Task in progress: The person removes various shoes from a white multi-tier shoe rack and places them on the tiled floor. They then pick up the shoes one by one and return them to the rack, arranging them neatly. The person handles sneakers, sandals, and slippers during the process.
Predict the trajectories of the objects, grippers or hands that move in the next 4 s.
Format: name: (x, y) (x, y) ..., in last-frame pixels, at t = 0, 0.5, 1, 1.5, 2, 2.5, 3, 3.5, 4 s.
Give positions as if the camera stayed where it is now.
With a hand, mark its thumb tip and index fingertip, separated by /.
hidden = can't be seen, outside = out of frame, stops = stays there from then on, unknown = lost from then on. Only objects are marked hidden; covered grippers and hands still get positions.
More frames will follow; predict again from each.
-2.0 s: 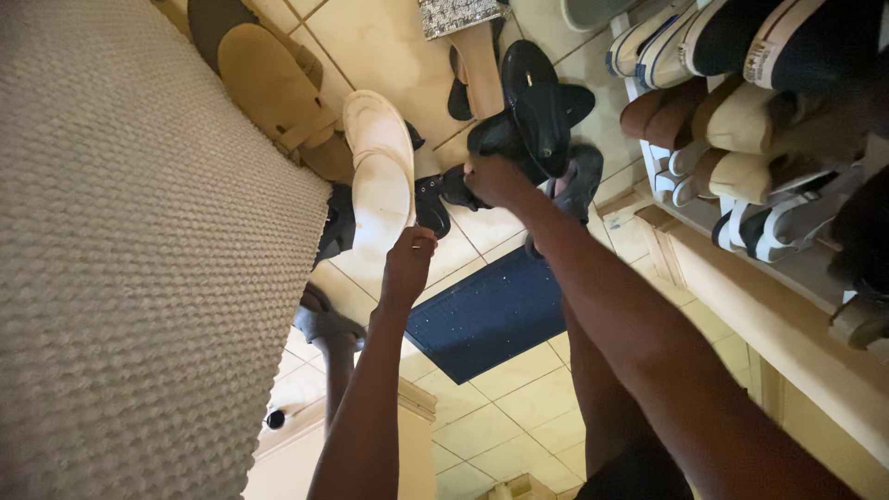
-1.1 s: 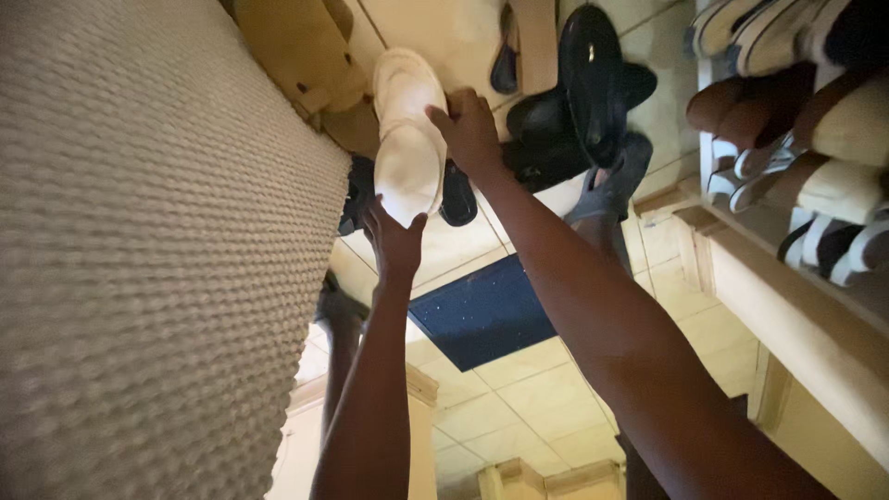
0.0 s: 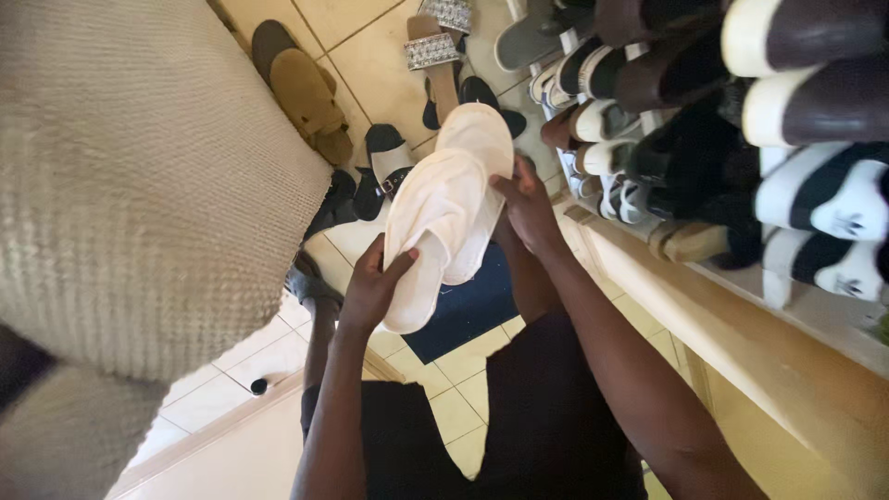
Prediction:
white fabric slipper: (428, 236) (414, 261) (431, 248) (400, 200) (461, 90) hidden hidden hidden hidden
white fabric slipper: (479, 174) (454, 203) (387, 189) (351, 160) hidden hidden hidden hidden hidden
tan sandal with patterned strap: (436, 67) (436, 67) (436, 67) (436, 67) (436, 67) (436, 67) (436, 67) (436, 67) (441, 88)
left hand: (416, 252)/(415, 239) (385, 254)/(374, 235) (397, 245)/(399, 237) (374, 199)/(378, 208) (405, 173)/(396, 167) (434, 162)/(437, 160) (425, 163)/(428, 161) (406, 188)/(403, 185) (406, 172)/(408, 172)
right hand: (493, 179)/(496, 155) (470, 207)/(455, 193) (442, 218)/(435, 208) (429, 260)/(430, 273) (456, 154)/(458, 146) (538, 78)/(530, 80) (526, 94)/(515, 95) (443, 146)/(439, 153) (456, 121)/(456, 122)

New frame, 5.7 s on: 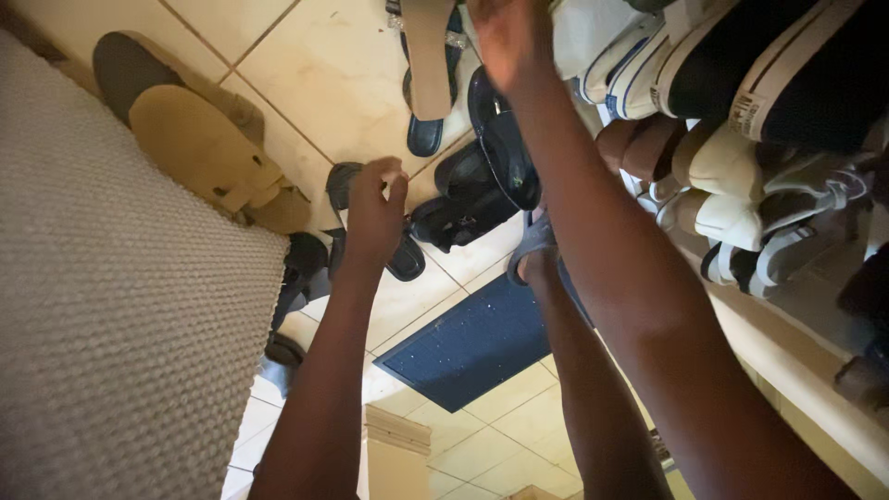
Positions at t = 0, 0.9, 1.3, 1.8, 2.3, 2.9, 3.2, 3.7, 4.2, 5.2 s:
tan sandal with patterned strap: (428, 49) (425, 75) (415, 75) outside outside outside hidden hidden hidden hidden
black thong sandal with gold ornament: (503, 139) (503, 139) (503, 139) (503, 139) (503, 139) (503, 139) (503, 139) (511, 144) outside outside
left hand: (403, 180)/(399, 169) (394, 181)/(393, 177) (417, 153)/(405, 130) (475, 75)/(471, 53) (484, 43)/(485, 0) (439, 123)/(436, 101) (433, 218)/(429, 199) (429, 323)/(422, 306) outside outside

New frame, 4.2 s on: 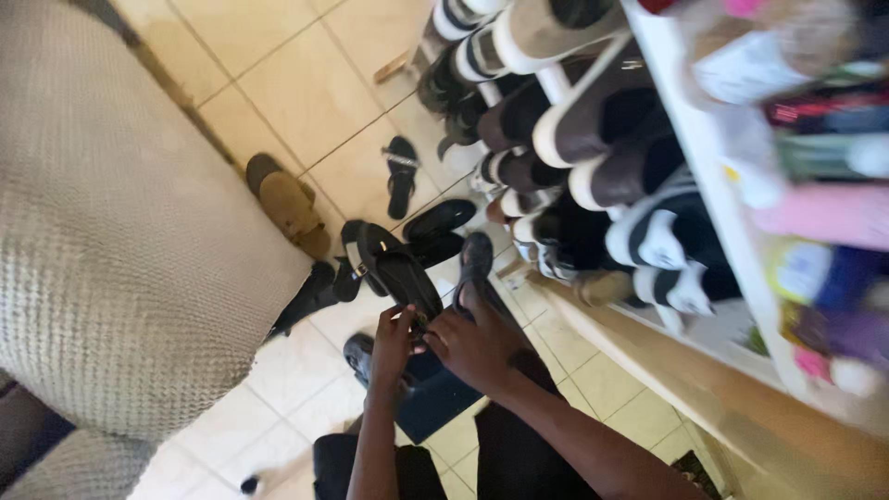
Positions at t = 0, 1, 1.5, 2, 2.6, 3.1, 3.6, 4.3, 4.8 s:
black thong sandal with gold ornament: (394, 271) (504, 343) (581, 262) hidden hidden hidden hidden hidden hidden
black thong sandal with gold ornament: (438, 219) (438, 219) (438, 219) (438, 219) (438, 219) (443, 218) (427, 306) (567, 277) (574, 231)
left hand: (411, 314)/(405, 310) (489, 395)/(480, 365) (569, 339)/(560, 315) (485, 377)/(478, 363) (397, 391)/(388, 381) (385, 301)/(383, 299) (378, 377)/(377, 366) (525, 358)/(523, 324) (576, 267)/(576, 241)
right hand: (424, 336)/(430, 328) (497, 409)/(493, 395) (585, 285)/(573, 283) (587, 287)/(580, 285) (450, 356)/(451, 354) (411, 251)/(413, 244) (437, 308)/(440, 303) (529, 352)/(539, 339) (573, 254)/(592, 234)

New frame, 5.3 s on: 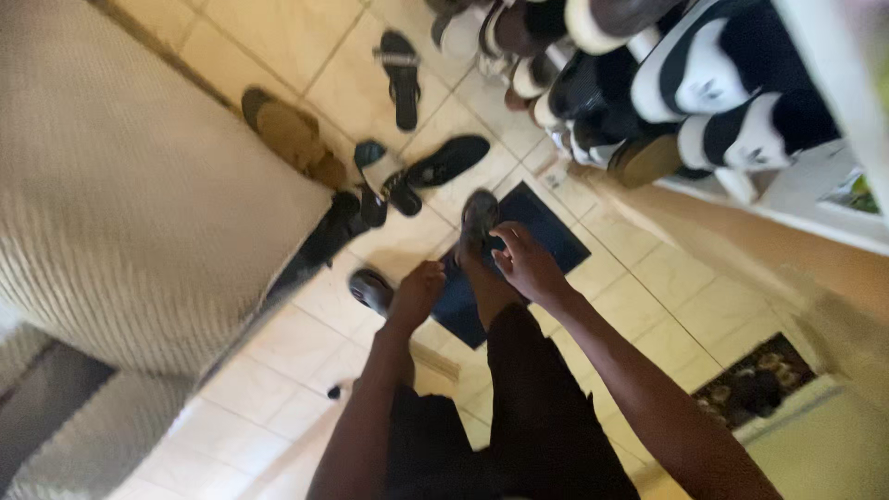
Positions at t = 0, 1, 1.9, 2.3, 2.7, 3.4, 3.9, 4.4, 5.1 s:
black slide with cream strap and buckle: (385, 176) (385, 176) (445, 166) (492, 139) (497, 133) (504, 124) stops
black slide with cream strap: (371, 203) (371, 203) (371, 203) (371, 203) (369, 180) (469, 182) (539, 138) stops
black slipper with white logo: (447, 161) (447, 161) (447, 161) (447, 161) (447, 161) (447, 161) (447, 161) (447, 161) (434, 228)
left hand: (440, 271)/(440, 265) (415, 273)/(410, 264) (441, 206)/(439, 206) (459, 182)/(454, 173) (382, 219)/(355, 217) (463, 223)/(459, 216) (483, 188)/(475, 183) (481, 161)/(475, 150) (445, 278)/(443, 283)
right hand: (492, 253)/(494, 231) (436, 236)/(439, 227) (450, 213)/(448, 224) (494, 146)/(489, 150) (453, 204)/(452, 202) (469, 222)/(465, 229) (532, 159)/(522, 165) (506, 131)/(504, 111) (458, 221)/(462, 210)

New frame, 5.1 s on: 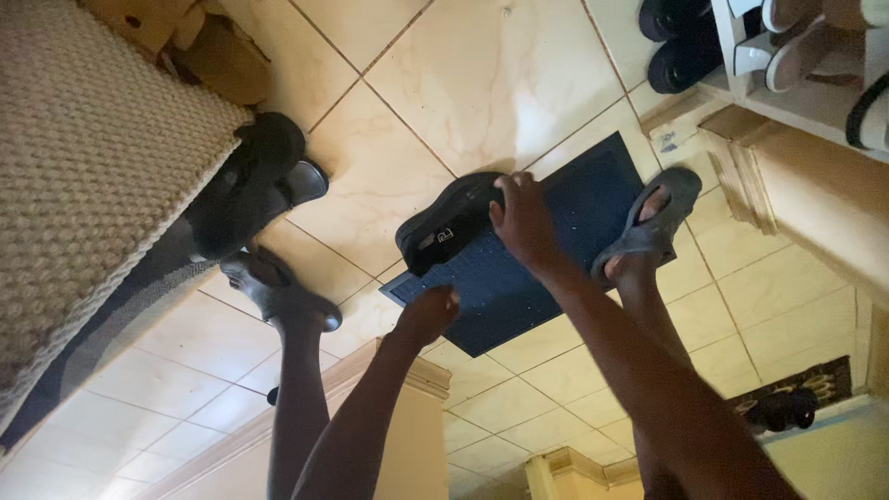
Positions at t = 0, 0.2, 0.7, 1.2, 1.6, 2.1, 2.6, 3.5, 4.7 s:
black slipper with white logo: (451, 222) (455, 219) (431, 266) (260, 382) outside outside outside stops
black flat slipper: (250, 178) (250, 178) (250, 178) (250, 178) (250, 178) (250, 178) (250, 178) (515, 121) outside
left hand: (452, 291)/(447, 294) (421, 263)/(417, 265) (422, 259)/(404, 227) (319, 301)/(321, 266) (450, 39)/(435, 46) (474, 94)/(463, 78) (299, 246)/(278, 240) (498, 217)/(517, 196) (587, 48)/outside
right hand: (493, 200)/(504, 181) (506, 190)/(521, 180) (464, 267)/(471, 252) (364, 245)/(393, 214) (503, 127)/(511, 136) outside (405, 166)/(414, 171) (548, 182)/(557, 217) (612, 72)/(593, 63)

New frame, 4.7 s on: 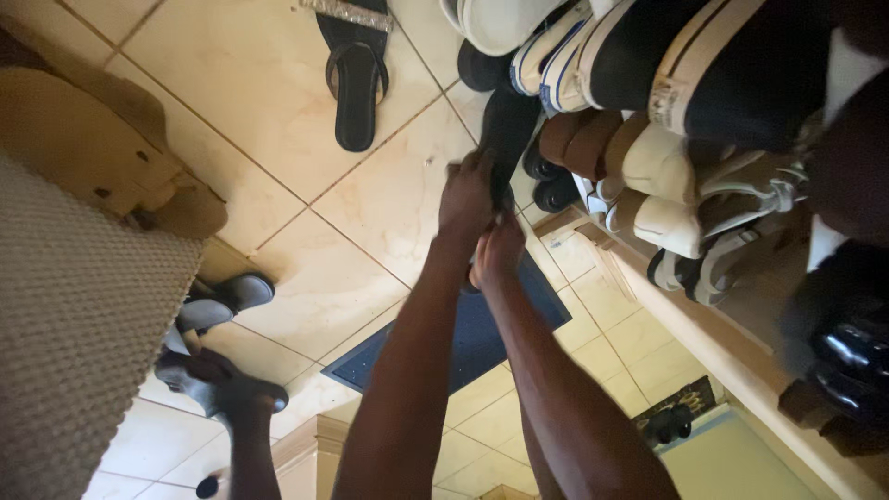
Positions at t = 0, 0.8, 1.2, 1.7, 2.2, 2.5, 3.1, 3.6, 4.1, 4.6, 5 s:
black flat slipper: (507, 139) (519, 92) (519, 92) (519, 92) (519, 92) (519, 92) (519, 92) hidden hidden hidden hidden
black strappy flat sandal: (203, 312) (203, 312) (203, 312) (219, 337) (338, 254) (263, 156) (188, 73) (178, 43) (364, 67) (528, 27) outside
black strappy flat sandal: (239, 293) (239, 293) (239, 293) (244, 331) (436, 255) (443, 142) (339, 13) (433, 74) outside outside hidden
left hand: (488, 195)/(491, 146) (473, 162)/(452, 121) (266, 361)/(267, 350) (262, 351)/(266, 338) (384, 277)/(380, 266) (308, 220)/(289, 202) (246, 191)/(222, 161) (260, 205)/(233, 161) (323, 172)/(323, 135) (475, 35)/(487, 12) (312, 159)/(302, 148)
right hand: (507, 204)/(494, 194) (520, 121)/(505, 117) (307, 289)/(302, 267) (272, 324)/(273, 315) (477, 310)/(481, 297) (467, 232)/(464, 215) (365, 92)/(383, 70) (438, 188)/(434, 212) (526, 34)/(514, 30) (487, 97)/(481, 87) (525, 39)/(514, 42)

